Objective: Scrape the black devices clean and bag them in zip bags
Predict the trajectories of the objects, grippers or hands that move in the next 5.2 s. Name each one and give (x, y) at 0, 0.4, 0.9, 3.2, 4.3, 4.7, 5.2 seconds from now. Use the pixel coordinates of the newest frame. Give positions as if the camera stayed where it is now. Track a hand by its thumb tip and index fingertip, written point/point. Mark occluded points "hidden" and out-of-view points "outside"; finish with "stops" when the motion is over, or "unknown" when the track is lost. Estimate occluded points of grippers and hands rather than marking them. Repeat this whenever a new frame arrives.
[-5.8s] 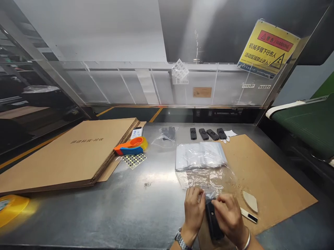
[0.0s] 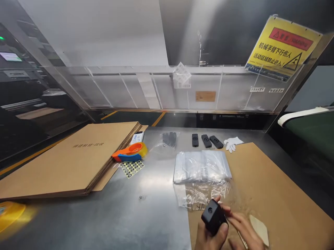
black plastic device: (214, 217) outside outside outside outside outside outside
utility knife: (242, 239) (242, 239) (242, 239) (242, 239) (242, 227) outside outside
beige wedge-shaped scraper pad: (260, 230) (254, 230) outside hidden (256, 227) stops
left hand: (221, 225)/(215, 198) outside/(215, 244) outside (195, 239)/(193, 239) outside/(200, 234) outside/(202, 245) outside

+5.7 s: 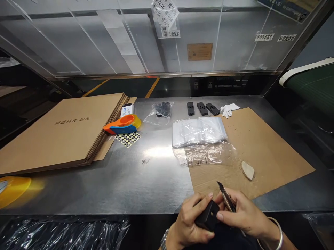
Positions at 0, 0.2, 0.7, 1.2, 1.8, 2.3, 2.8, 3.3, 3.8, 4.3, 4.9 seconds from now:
black plastic device: (208, 216) (208, 217) (209, 217) (209, 217) (209, 212) (198, 197) (188, 193) (187, 193) (185, 192) (174, 198) (173, 200)
utility knife: (228, 201) (228, 202) (231, 204) (231, 204) (232, 201) (220, 207) (206, 225) (206, 225) (206, 225) (202, 221) (200, 223)
left hand: (213, 233)/(210, 195) (214, 235)/(211, 197) (211, 246)/(213, 198) (210, 241)/(214, 199) (210, 233)/(217, 198) (187, 179)/(203, 182) (172, 181)/(193, 182) (171, 184)/(186, 171) (167, 187)/(180, 169) (153, 200)/(165, 176) (150, 210)/(163, 182)
right hand: (216, 217)/(214, 209) (217, 220)/(216, 210) (217, 216)/(217, 208) (217, 218)/(217, 209) (216, 207)/(218, 205) (222, 210)/(221, 222) (208, 226)/(215, 249) (210, 231)/(214, 247) (208, 230)/(209, 247) (214, 226)/(203, 213) (216, 228)/(205, 214)

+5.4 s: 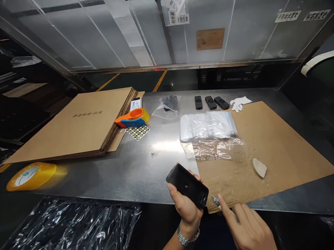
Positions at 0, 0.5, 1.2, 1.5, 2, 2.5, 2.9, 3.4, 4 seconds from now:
black plastic device: (187, 186) (194, 187) (196, 188) (197, 187) (201, 187) (203, 187) (217, 194) (221, 200) (227, 218)
utility knife: (217, 202) (223, 208) (223, 208) (224, 208) (225, 208) (229, 223) (222, 209) (227, 199) (237, 187)
left hand: (169, 182)/(179, 165) (179, 173)/(189, 161) (180, 175)/(191, 163) (183, 171)/(203, 176) (188, 170)/(208, 178) (192, 169)/(210, 177) (209, 174)/(223, 190) (215, 180)/(228, 197) (218, 187)/(239, 215)
right hand: (232, 216)/(219, 196) (232, 216)/(223, 198) (232, 215)/(224, 200) (233, 213)/(224, 200) (231, 213)/(236, 222) (229, 220)/(231, 237) (216, 218)/(227, 221) (219, 205)/(222, 196) (228, 188)/(239, 201)

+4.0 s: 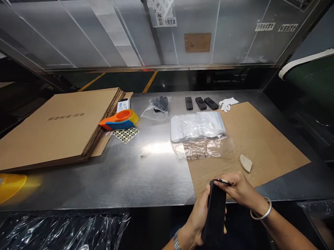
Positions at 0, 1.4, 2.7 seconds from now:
black plastic device: (216, 212) (204, 197) (219, 202)
utility knife: (224, 182) (231, 207) (237, 195)
left hand: (207, 184)/(227, 208) (197, 176)/(213, 189) (213, 201)/(217, 219)
right hand: (215, 183)/(226, 194) (221, 216)/(215, 192) (225, 202)/(221, 195)

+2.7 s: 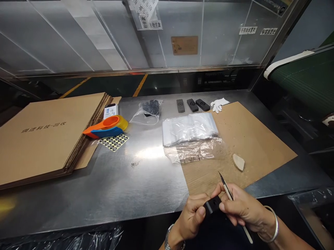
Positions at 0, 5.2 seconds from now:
black plastic device: (213, 206) (210, 195)
left hand: (206, 206)/(212, 224) (213, 199)/(207, 183)

